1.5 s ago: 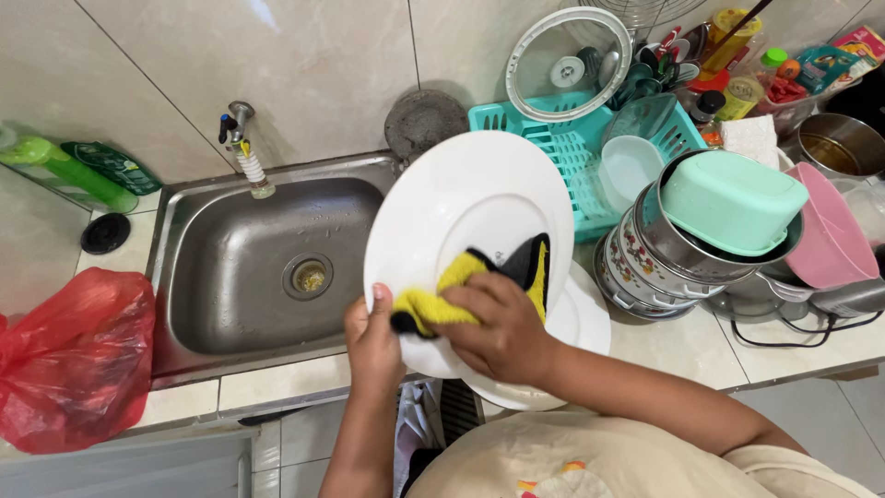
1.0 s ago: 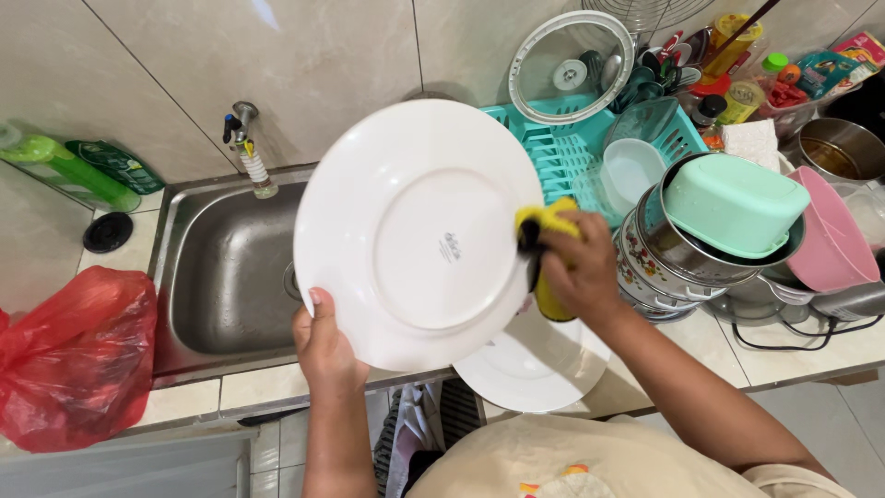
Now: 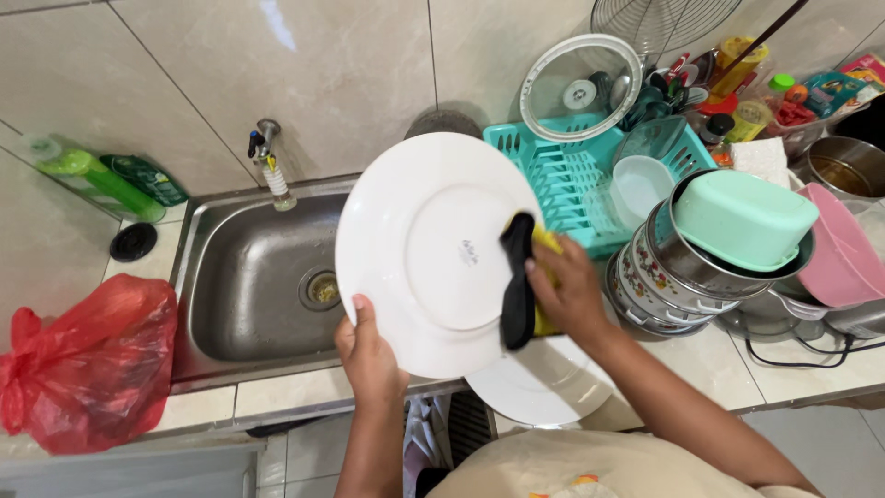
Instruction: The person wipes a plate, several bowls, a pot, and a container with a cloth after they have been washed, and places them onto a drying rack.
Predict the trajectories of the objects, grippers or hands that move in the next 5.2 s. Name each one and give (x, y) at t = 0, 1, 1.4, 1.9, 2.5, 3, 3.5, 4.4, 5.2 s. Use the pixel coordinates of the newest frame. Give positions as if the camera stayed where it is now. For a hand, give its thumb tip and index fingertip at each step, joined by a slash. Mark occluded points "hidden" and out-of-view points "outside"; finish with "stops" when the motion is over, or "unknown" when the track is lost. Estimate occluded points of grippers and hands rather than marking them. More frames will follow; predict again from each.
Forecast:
white plate with pink flowers: (440, 255) (537, 287) (527, 238) (559, 86) (555, 111) (561, 115) (569, 102) (564, 121) (564, 121)
white plate with pink flowers: (542, 373) (542, 373) (542, 373) (542, 373) (542, 373) (542, 373) (542, 373) (558, 317) (558, 322)
yellow cloth with black trim: (531, 279) (541, 336) (541, 336) (541, 336) (541, 336) (541, 336) (541, 336) (527, 324) (620, 352)
left hand: (355, 297)/(383, 297) (502, 371)/(510, 342) (504, 331)/(517, 314) (533, 243)/(526, 204) (533, 254)/(522, 230) (528, 243)/(521, 227) (515, 267)/(509, 254) (480, 361)/(465, 357) (495, 363)/(499, 356)
right hand: (531, 266)/(538, 248) (627, 153)/(554, 183) (603, 193)/(559, 177) (597, 53)/(595, 40) (584, 85)/(567, 76) (576, 85)/(571, 71) (609, 63)/(602, 27) (535, 362)/(536, 322) (620, 361)/(629, 327)

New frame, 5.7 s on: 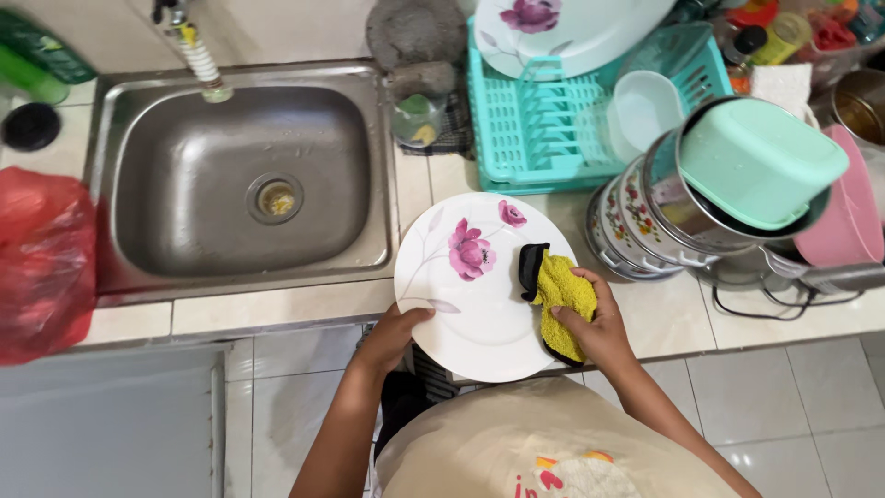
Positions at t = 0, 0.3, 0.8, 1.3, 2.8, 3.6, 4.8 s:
white plate with pink flowers: (485, 286) (438, 278) (363, 219) (346, 201) (366, 158) (369, 151) (369, 150)
yellow cloth with black trim: (559, 300) (511, 285) (437, 175) (404, 168) (404, 74) (339, 126) (287, 154)
left hand: (430, 312)/(432, 294) (377, 313)/(385, 289) (291, 274)/(322, 248) (280, 263)/(308, 235) (305, 232)/(319, 212) (295, 187)/(311, 167) (306, 210)/(319, 187)
right hand: (555, 311)/(570, 272) (507, 291)/(517, 248) (440, 186)/(452, 128) (401, 178)/(412, 118) (381, 79)/(386, 41) (305, 136)/(302, 100) (260, 182)/(252, 145)

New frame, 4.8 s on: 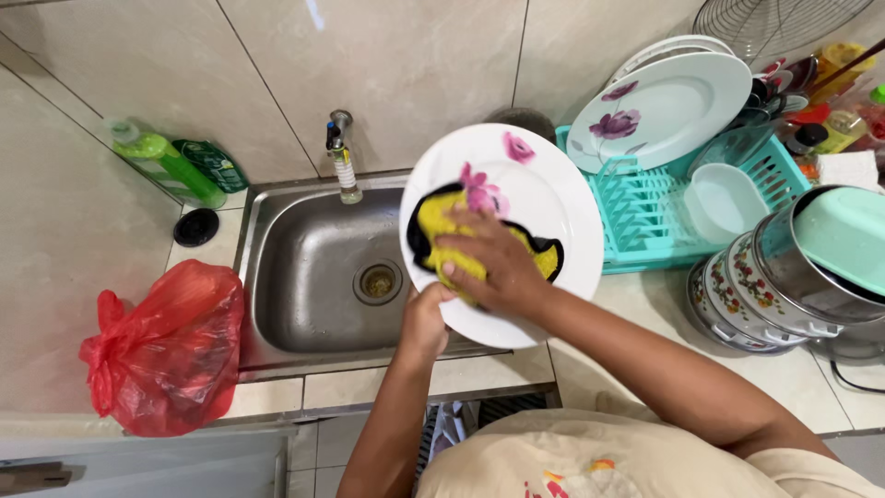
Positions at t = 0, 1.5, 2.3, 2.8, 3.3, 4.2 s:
white plate with pink flowers: (501, 235) (493, 244) (451, 202) (482, 205) (468, 243) (450, 215)
yellow cloth with black trim: (470, 242) (459, 240) (531, 298) (581, 262) (560, 226) (472, 130)
left hand: (448, 288)/(455, 268) (437, 313)/(437, 283) (457, 293)/(461, 271) (446, 313)/(357, 246) (442, 309)/(458, 285) (421, 254)/(429, 255)
right hand: (449, 265)/(446, 236) (439, 272)/(430, 248) (541, 254)/(519, 252) (569, 225)/(547, 221) (540, 177)/(522, 188) (456, 116)/(462, 82)

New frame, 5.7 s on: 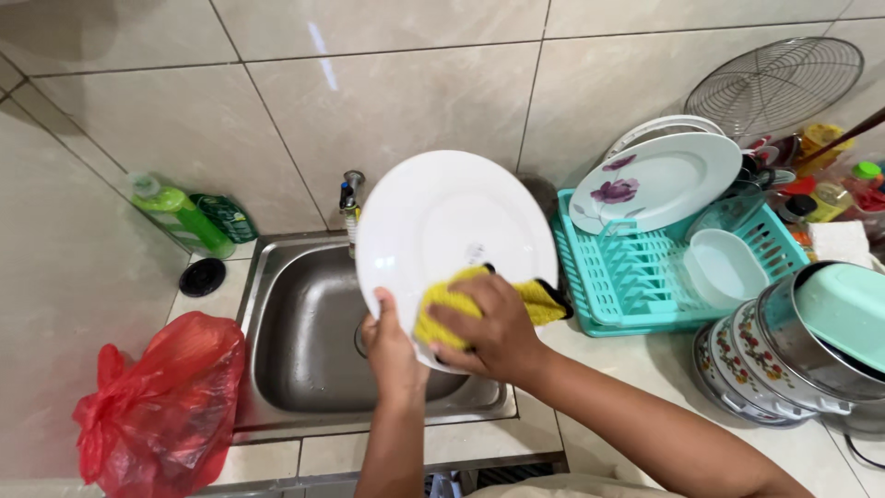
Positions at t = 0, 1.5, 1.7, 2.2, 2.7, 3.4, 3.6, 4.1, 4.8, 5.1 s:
white plate with pink flowers: (456, 259) (493, 287) (502, 292) (509, 291) (454, 257) (505, 298) (479, 292) (475, 277) (591, 359) (539, 321)
yellow cloth with black trim: (477, 307) (500, 270) (508, 249) (495, 250) (497, 339) (534, 251) (519, 339) (636, 414) (652, 411) (652, 411)
left hand: (383, 289)/(410, 286) (436, 324)/(451, 325) (443, 324)/(457, 327) (443, 318)/(462, 325) (377, 286)/(407, 278) (449, 310)/(457, 311) (412, 302)/(424, 294) (424, 334)/(434, 323) (551, 444)/(577, 421) (455, 383)/(494, 365)
right hand: (437, 342)/(440, 303) (478, 276)/(497, 236) (479, 268)/(487, 228) (474, 265)/(475, 226) (476, 383)/(466, 352) (500, 249)/(514, 212) (475, 364)/(475, 326) (618, 374)/(619, 350) (679, 289)/(616, 287) (619, 293)/(597, 279)

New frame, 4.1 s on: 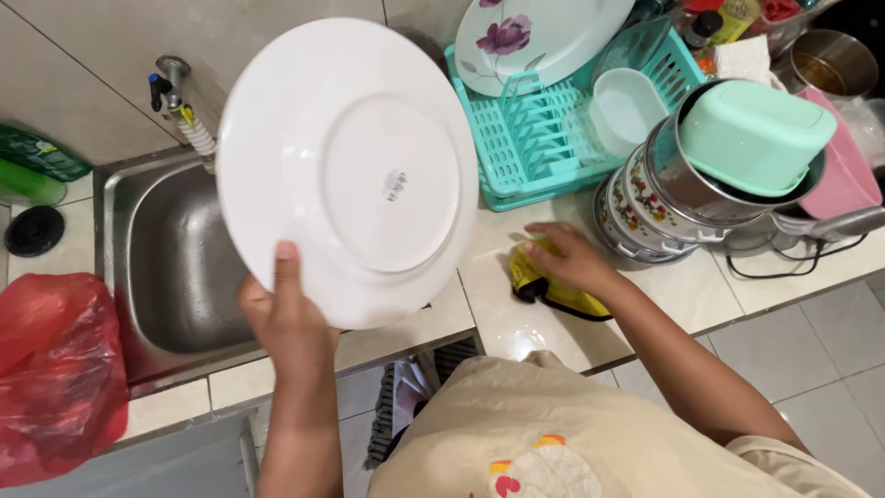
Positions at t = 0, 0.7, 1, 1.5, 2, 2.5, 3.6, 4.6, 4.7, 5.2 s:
white plate with pink flowers: (348, 173) (497, 241) (442, 212) (487, 40) (569, 8) (566, 29) (575, 7) stops
yellow cloth with black trim: (553, 281) (576, 269) stops
left hand: (279, 249)/(297, 235) (456, 330)/(478, 303) (359, 292)/(394, 265) (413, 165)/(458, 124) (524, 190)/(522, 141) (543, 175)/(534, 138) (610, 173)/(605, 148) (606, 182)/(602, 171) (608, 185)/(606, 174) (625, 180)/(622, 157)
right hand: (528, 247)/(529, 224) (576, 146)/(513, 156) (514, 162)/(495, 152) (549, 7)/outside outside (593, 3)/outside outside (764, 231)/(758, 196) (756, 238)/(745, 212) (743, 226)/(712, 204)

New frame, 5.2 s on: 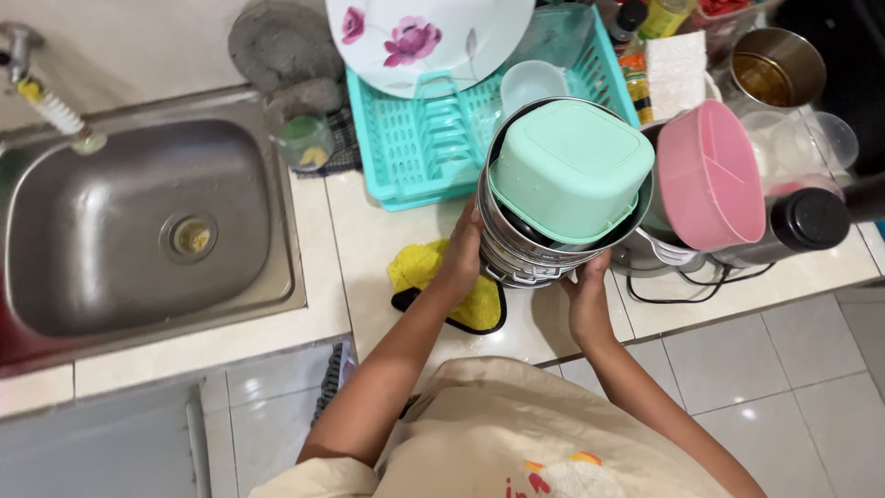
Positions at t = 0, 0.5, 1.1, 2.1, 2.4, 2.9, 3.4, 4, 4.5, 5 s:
yellow cloth with black trim: (445, 286) (445, 286) (445, 286) (371, 318) (334, 359) (515, 326) (603, 266) (609, 255) (684, 252) (656, 291)
stack of steel pots with floral print: (550, 219) (446, 234) (411, 238) stops
mint green plastic container: (571, 170) (446, 195) (406, 205) (363, 213) (363, 213) (363, 213) (413, 204) (428, 177) (628, 284) (585, 279)
left hand: (472, 212)/(486, 179) (388, 252)/(410, 237) (365, 253)/(364, 226) (342, 319)/(342, 286) (304, 350)/(315, 324) (368, 397)/(379, 332) (429, 287)/(420, 170) (453, 271)/(444, 181) (627, 337)/(560, 215) (605, 331)/(539, 241)
right hand: (603, 263)/(593, 229) (508, 268)/(513, 239) (470, 278)/(480, 244) (415, 335)/(417, 318) (402, 354)/(408, 335) (511, 358)/(528, 281) (636, 257)/(630, 222) (643, 249)/(635, 215) (688, 264)/(731, 202) (653, 295)/(708, 241)

